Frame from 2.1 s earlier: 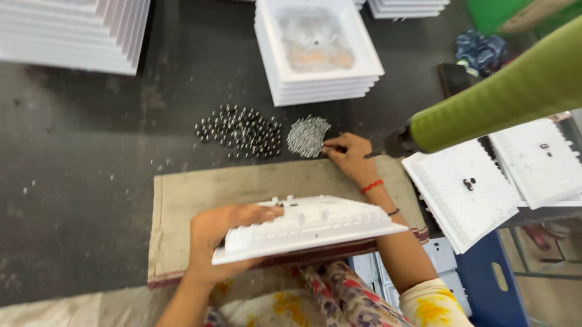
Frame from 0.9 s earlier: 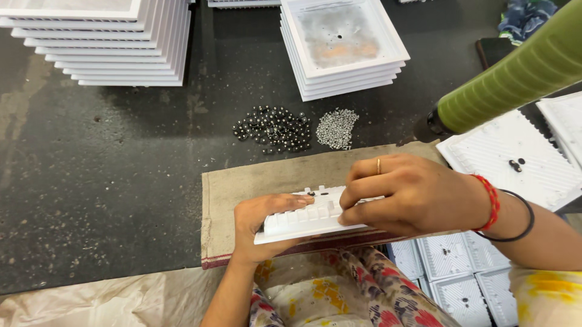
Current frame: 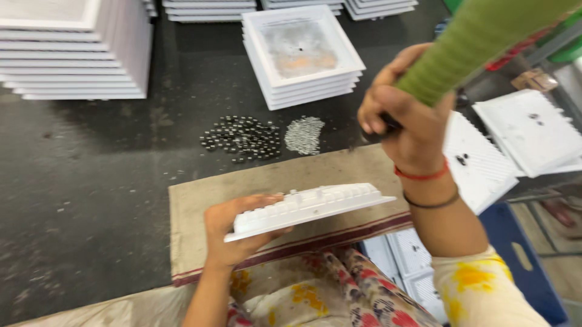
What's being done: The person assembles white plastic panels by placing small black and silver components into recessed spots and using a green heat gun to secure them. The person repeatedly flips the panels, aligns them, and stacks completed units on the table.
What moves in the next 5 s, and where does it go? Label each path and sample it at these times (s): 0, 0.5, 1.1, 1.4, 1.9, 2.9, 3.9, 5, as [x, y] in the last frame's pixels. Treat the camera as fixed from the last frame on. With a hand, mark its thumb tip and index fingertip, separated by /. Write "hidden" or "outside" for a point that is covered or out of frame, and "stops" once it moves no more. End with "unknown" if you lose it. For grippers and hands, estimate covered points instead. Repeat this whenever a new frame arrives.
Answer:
white square panel with diffuser cover: [307, 208] [300, 208] [298, 205] [295, 197] [288, 196] [292, 219] [302, 214] [284, 218]
green electric screwdriver: [455, 55] [442, 158] [431, 153] [422, 116] [476, 72] [406, 65] stops
left hand: [285, 227]/[272, 202] [287, 225]/[272, 200] [286, 220]/[271, 196] [285, 212]/[269, 192] [260, 220]/[241, 195] [270, 244]/[264, 214] stops
right hand: [385, 91]/[402, 65] [388, 178]/[407, 143] [357, 183]/[379, 148] [339, 170]/[360, 137] [437, 142]/[447, 97] [337, 220]/[317, 198] [318, 146]/[319, 144] [317, 226]/[299, 220]

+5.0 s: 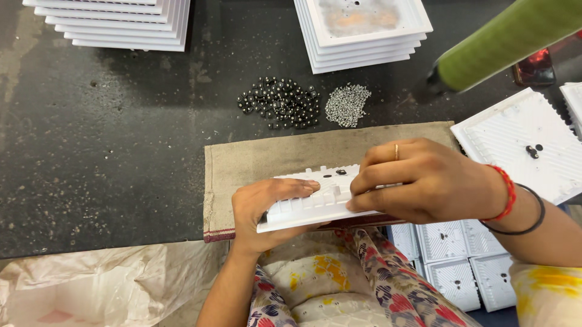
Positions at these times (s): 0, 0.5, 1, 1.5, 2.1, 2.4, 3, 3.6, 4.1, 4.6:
white square panel with diffuser cover: [329, 198] [344, 197] [346, 196] [343, 194] [343, 185] [344, 180] [329, 221] outside outside outside
green electric screwdriver: [505, 41] [505, 41] [549, 140] [514, 181] [504, 166] [544, 107] outside stops
left hand: [311, 220]/[306, 191] [310, 219]/[307, 191] [316, 214]/[304, 187] [318, 212]/[307, 183] [321, 199]/[314, 171] [322, 198]/[307, 169] [285, 213]/[281, 189] [295, 169]/[285, 152] [297, 174]/[289, 161] [301, 174]/[294, 160]
right hand: [371, 214]/[353, 205] [395, 203]/[386, 185] [516, 160]/[525, 119] [456, 203]/[480, 155] [423, 188]/[457, 141] [446, 156]/[465, 108] [474, 245]/[465, 174] outside outside outside

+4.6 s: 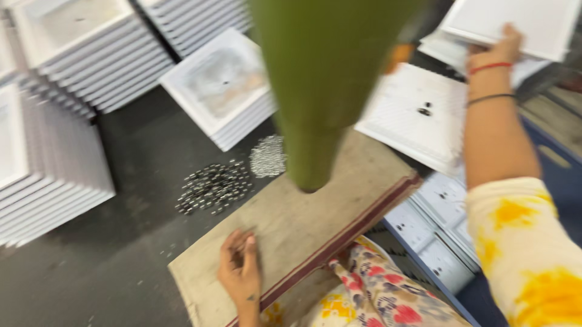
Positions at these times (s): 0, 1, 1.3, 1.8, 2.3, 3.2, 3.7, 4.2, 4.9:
white square panel with diffuser cover: [514, 20] [465, 37] hidden hidden hidden hidden hidden hidden hidden
plastic-wrapped pack of white sheets: hidden hidden hidden hidden hidden hidden hidden outside [17, 306]
left hand: [250, 241]/[240, 232] [230, 247]/[221, 241] outside/[125, 324] outside outside outside outside outside outside
right hand: [517, 8]/[510, 3] [552, 28]/[541, 33] [357, 169]/[354, 168] [252, 282]/[246, 271] [261, 283]/[253, 274] [256, 286]/[256, 281] [251, 292]/[252, 286] [249, 294]/[249, 289] [247, 289]/[248, 283]

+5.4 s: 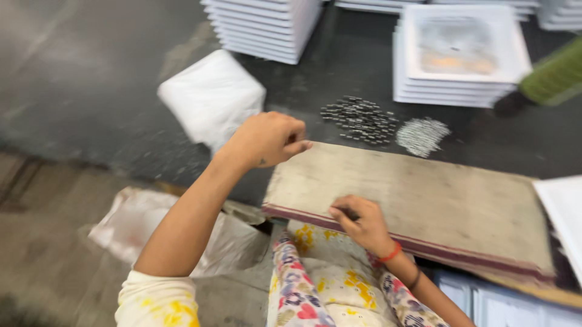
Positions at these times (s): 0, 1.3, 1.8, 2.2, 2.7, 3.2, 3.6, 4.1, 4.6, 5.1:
white ribbed square panel housing: [462, 42] hidden [325, 193] [375, 184] [369, 183] [367, 186] stops
right hand: [333, 210]/[335, 207] [439, 202]/[440, 203] [374, 233]/[379, 189] [406, 209]/[408, 193] [403, 221]/[418, 192] [383, 204]/[402, 179] [386, 203]/[399, 182] unknown

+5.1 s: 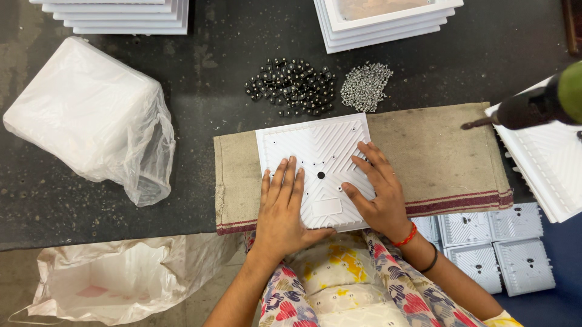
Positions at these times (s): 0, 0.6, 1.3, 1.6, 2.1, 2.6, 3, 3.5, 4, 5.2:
green electric screwdriver: [546, 104] [546, 104] [546, 104] [546, 104] outside outside outside outside outside outside
left hand: [330, 231]/[298, 169] [330, 231]/[298, 168] [304, 184]/[296, 159] [271, 117]/[271, 108] [248, 107]/[245, 116] [266, 115]/[269, 121] [262, 109]/[265, 117] [258, 127]/[262, 115] [241, 101]/[211, 80] [278, 115]/[276, 112]
right hand: [345, 186]/[352, 160] [345, 185]/[352, 160] [459, 139]/[452, 104] outside [579, 29]/outside [531, 67]/[580, 3] [533, 67]/[575, 3] [532, 57]/outside [533, 54]/outside [532, 46]/outside

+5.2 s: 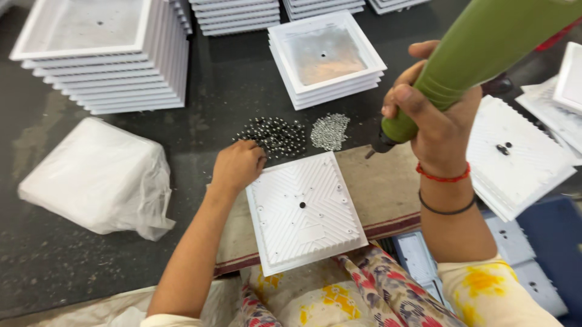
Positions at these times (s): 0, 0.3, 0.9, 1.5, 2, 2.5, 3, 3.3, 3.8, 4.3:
green electric screwdriver: [473, 53] [465, 62] [466, 74] [437, 85] [417, 88] [390, 111] [383, 114] [382, 111] [401, 109] [406, 93]
small black clip: hidden [263, 153] [295, 180] [299, 192] [297, 192] [300, 190] [301, 190] [304, 189] [303, 192] [298, 189]
left hand: [262, 158]/[260, 156] [263, 158]/[261, 155] [290, 183]/[292, 179] [294, 196]/[297, 191] [292, 198]/[295, 193] stops
right hand: [402, 87]/[416, 59] [397, 89]/[409, 60] [398, 99]/[410, 75] [366, 124]/[376, 94] [339, 135]/[348, 109] [320, 146]/[328, 127] [314, 149]/[324, 135] [311, 149]/[323, 135] [320, 143]/[330, 131] [330, 134]/[340, 120]

